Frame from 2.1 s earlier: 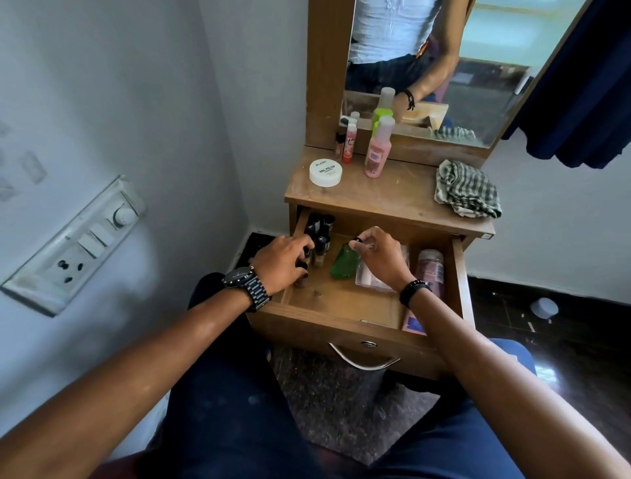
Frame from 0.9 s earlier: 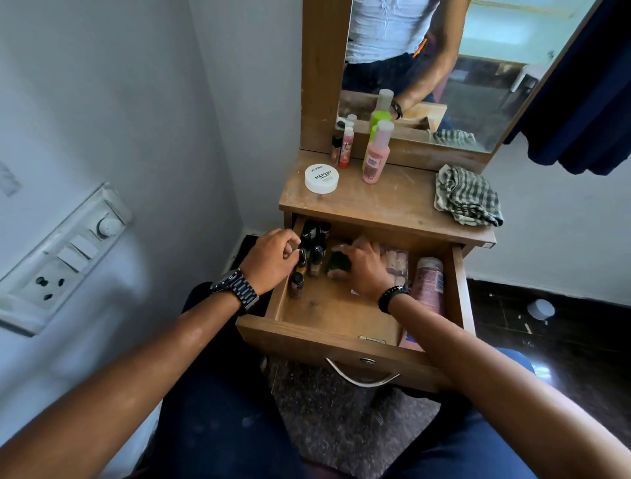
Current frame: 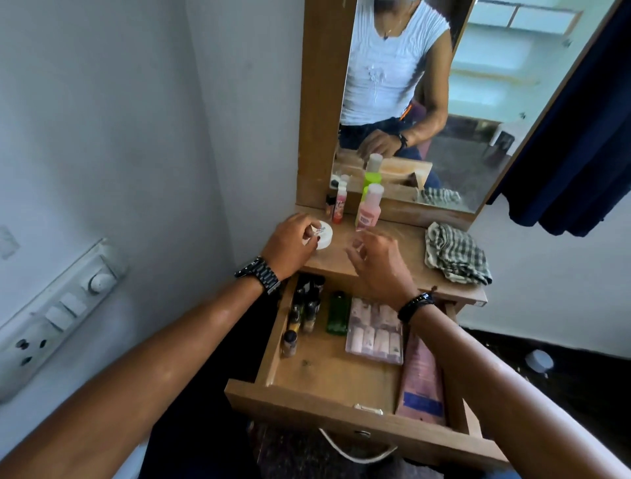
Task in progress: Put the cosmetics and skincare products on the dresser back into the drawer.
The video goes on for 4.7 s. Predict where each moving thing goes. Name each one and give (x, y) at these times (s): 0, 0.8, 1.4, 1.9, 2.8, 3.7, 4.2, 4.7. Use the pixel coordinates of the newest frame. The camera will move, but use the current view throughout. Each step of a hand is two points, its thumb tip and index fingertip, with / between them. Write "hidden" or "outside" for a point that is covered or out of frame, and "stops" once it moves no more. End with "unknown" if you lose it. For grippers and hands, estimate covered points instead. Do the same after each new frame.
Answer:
pink lip balm tube: (340, 203) (339, 199) (339, 263) (311, 352) (297, 348) stops
brown cosmetic tube with black cap: (330, 202) (329, 199) (313, 255) (287, 348) (284, 343) (283, 351) stops
dark nail polish with white cap: (344, 182) (344, 182) (344, 182) (344, 182) (344, 182) (344, 182) (343, 182) (336, 211)
left hand: (317, 236)/(318, 225) (333, 200)/(331, 200) (315, 256)/(312, 241) (296, 358)/(290, 342) (300, 357)/(284, 343) (307, 268)/(309, 259) (315, 219)/(314, 206) (308, 232)/(310, 202)
right hand: (351, 244)/(351, 246) (341, 204)/(340, 198) (345, 251)/(350, 234) (312, 343)/(311, 336) (294, 353)/(295, 348) (337, 270)/(329, 260) (336, 201)/(333, 189) (350, 209)/(341, 206)

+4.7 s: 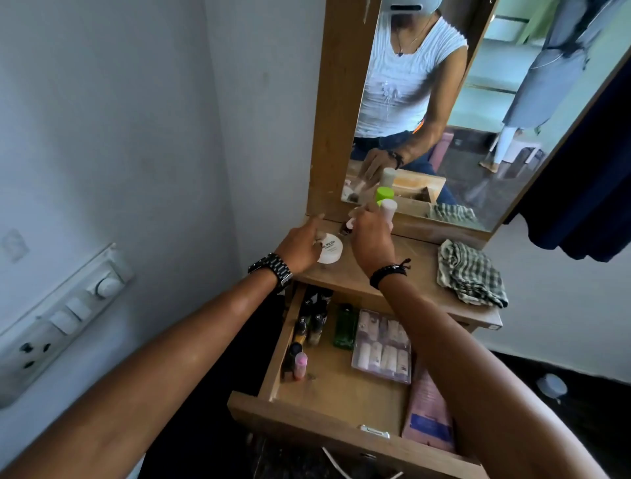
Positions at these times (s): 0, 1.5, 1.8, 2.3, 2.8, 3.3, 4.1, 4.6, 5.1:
dark nail polish with white cap: (348, 226) (315, 350) stops
round white jar: (329, 248) (329, 248) (329, 248) (339, 254) (353, 364) (324, 392) (315, 392) stops
pink bottle with pale cap: (387, 216) (387, 216) (387, 216) (387, 216) (387, 216) (387, 216) (387, 216) (381, 225) (389, 280)
left hand: (318, 245)/(321, 214) (299, 280)/(300, 252) (307, 255)/(305, 235) (317, 249)/(314, 238) (334, 346)/(335, 336) (304, 348)/(309, 334) (340, 284)/(346, 272) (374, 239)/(366, 211) (368, 284)/(366, 273)
right hand: (362, 223)/(352, 220) (331, 325)/(320, 316) (342, 268)/(342, 249) (341, 270)/(347, 251) (369, 371)/(370, 362) (334, 398)/(340, 380) (388, 281)/(390, 274) (375, 230)/(386, 230) (389, 276)/(388, 274)

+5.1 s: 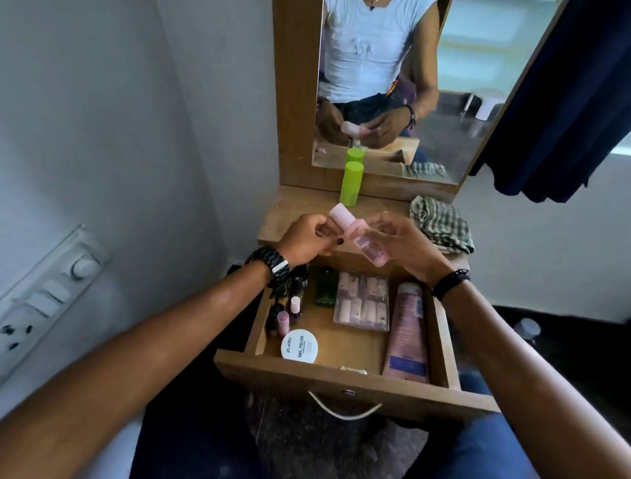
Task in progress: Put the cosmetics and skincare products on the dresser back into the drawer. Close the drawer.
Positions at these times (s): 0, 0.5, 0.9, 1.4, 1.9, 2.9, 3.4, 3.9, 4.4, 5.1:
pink bottle with pale cap: (360, 236) (364, 354) (366, 365) (358, 360) stops
lime green bottle: (351, 185) (351, 185) (351, 185) (351, 185) (353, 177) (368, 322) (365, 348) (367, 342) stops
left hand: (341, 241)/(339, 231) (340, 332)/(348, 307) (329, 351)/(339, 334) (346, 278)/(359, 264) (349, 189)/(354, 183) (355, 323)/(349, 302) (343, 335)/(341, 321) (340, 329)/(348, 317) (355, 303)/(363, 272) (351, 356)/(339, 304)
right hand: (360, 232)/(359, 230) (362, 342)/(356, 343) (359, 354)/(352, 353) (364, 285)/(361, 280) (352, 189)/(362, 182) (378, 333)/(370, 308) (371, 349)/(369, 330) (377, 338)/(373, 328) (381, 311)/(381, 284) (352, 386)/(365, 312)

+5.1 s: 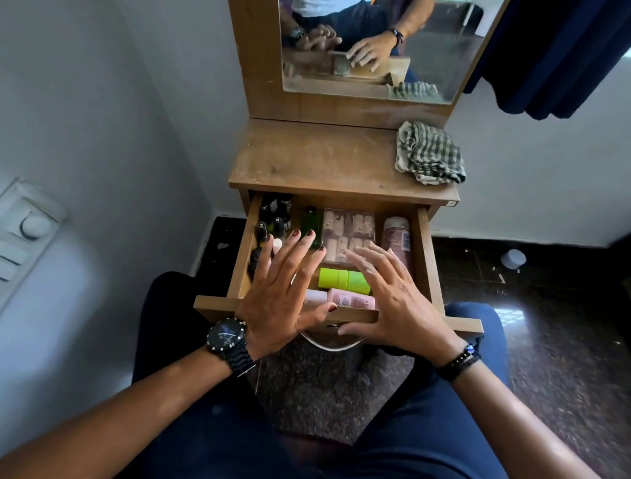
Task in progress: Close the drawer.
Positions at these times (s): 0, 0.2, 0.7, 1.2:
wooden drawer with metal handle: (336, 301) (337, 287) (339, 247) (338, 226)
left hand: (334, 296)/(319, 245) (340, 298)/(325, 235) (333, 255)/(322, 187) (323, 221)/(318, 181)
right hand: (336, 325)/(348, 252) (338, 309)/(353, 235) (341, 254)/(357, 187) (348, 211)/(358, 185)

